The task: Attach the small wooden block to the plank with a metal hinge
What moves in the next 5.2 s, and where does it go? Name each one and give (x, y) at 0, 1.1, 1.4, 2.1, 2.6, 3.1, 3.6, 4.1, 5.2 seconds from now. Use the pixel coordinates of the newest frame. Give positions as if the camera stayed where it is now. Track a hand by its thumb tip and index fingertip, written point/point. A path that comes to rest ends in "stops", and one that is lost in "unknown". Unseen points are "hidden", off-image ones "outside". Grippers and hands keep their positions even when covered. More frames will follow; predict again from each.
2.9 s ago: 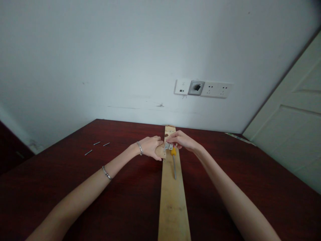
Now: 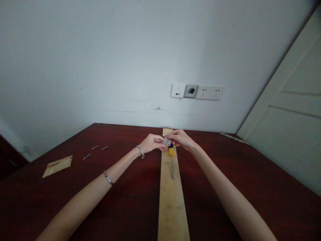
metal hinge: (167, 142) (167, 142) (164, 143) (115, 162) (111, 161) stops
yellow and black screwdriver: (172, 157) (172, 157) (172, 157) (172, 157) (172, 157) (172, 157) (172, 157) (172, 157) (182, 145)
metal screw: hidden (164, 139) (158, 132) hidden hidden (69, 179) stops
left hand: (168, 147)/(167, 144) (166, 142)/(165, 141) (159, 133)/(158, 132) (87, 163)/(88, 163) (75, 177)/(75, 178) (55, 187)/(59, 184) outside (93, 153)/(98, 152) (167, 150)/(170, 144)
right hand: (164, 136)/(168, 141) (164, 136)/(166, 141) (161, 137)/(165, 142) (110, 161)/(115, 163) (107, 160)/(109, 159) (109, 156)/(110, 156) (138, 138)/(138, 137) (164, 142)/(170, 135) (179, 136)/(179, 140)

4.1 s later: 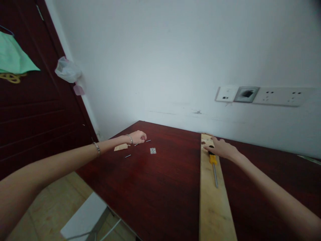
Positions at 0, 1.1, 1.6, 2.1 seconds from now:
yellow and black screwdriver: (214, 164) (231, 153) (230, 148) (215, 134)
long wooden plank: (213, 183) (215, 184) (213, 183) (204, 178)
left hand: (142, 141)/(145, 141) (208, 155)/(211, 150) (214, 158)/(216, 149) (212, 156)/(191, 130)
right hand: (204, 146)/(212, 141) (225, 143)/(225, 147) (228, 138)/(229, 142) (215, 124)/(215, 128)

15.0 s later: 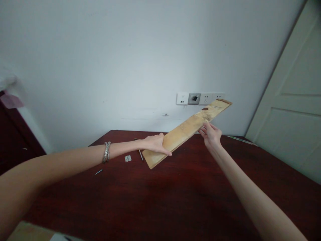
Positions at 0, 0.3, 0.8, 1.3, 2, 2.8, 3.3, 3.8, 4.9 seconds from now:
long wooden plank: (187, 130) (190, 140) (191, 170) (191, 177) (193, 173) (190, 168) (189, 169) (188, 169) (186, 168)
left hand: (172, 155)/(163, 140) (177, 157)/(174, 161) (189, 177)/(187, 184) (189, 187)/(184, 191) (196, 184)/(192, 191) (199, 229)/(200, 192) (202, 223)/(198, 194) (199, 236)/(198, 193) (195, 236)/(195, 193)
right hand: (203, 122)/(205, 123) (204, 125)/(205, 124) (186, 136)/(188, 139) (173, 144)/(179, 141) (175, 144)/(182, 139) (176, 149)/(182, 143) (176, 150)/(181, 144) (175, 150)/(180, 144) (172, 150)/(178, 144)

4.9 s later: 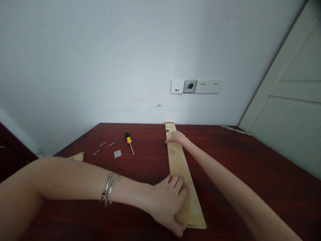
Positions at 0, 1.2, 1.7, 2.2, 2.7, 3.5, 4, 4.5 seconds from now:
small wooden block: (78, 157) (78, 157) (78, 157) (78, 157) (78, 157) (78, 157) (68, 164) (71, 163)
long wooden plank: (179, 164) (178, 166) (178, 166) (178, 167) (178, 166) (166, 150) stops
left hand: (186, 237)/(188, 189) (179, 228)/(175, 170) (183, 230)/(178, 168) (181, 231)/(177, 169) (183, 233)/(175, 169) (92, 151)/(98, 143) (58, 177)/(68, 162) (61, 175)/(71, 162)
right hand: (165, 143)/(172, 136) (172, 144)/(176, 141) (164, 142)/(173, 136) unknown

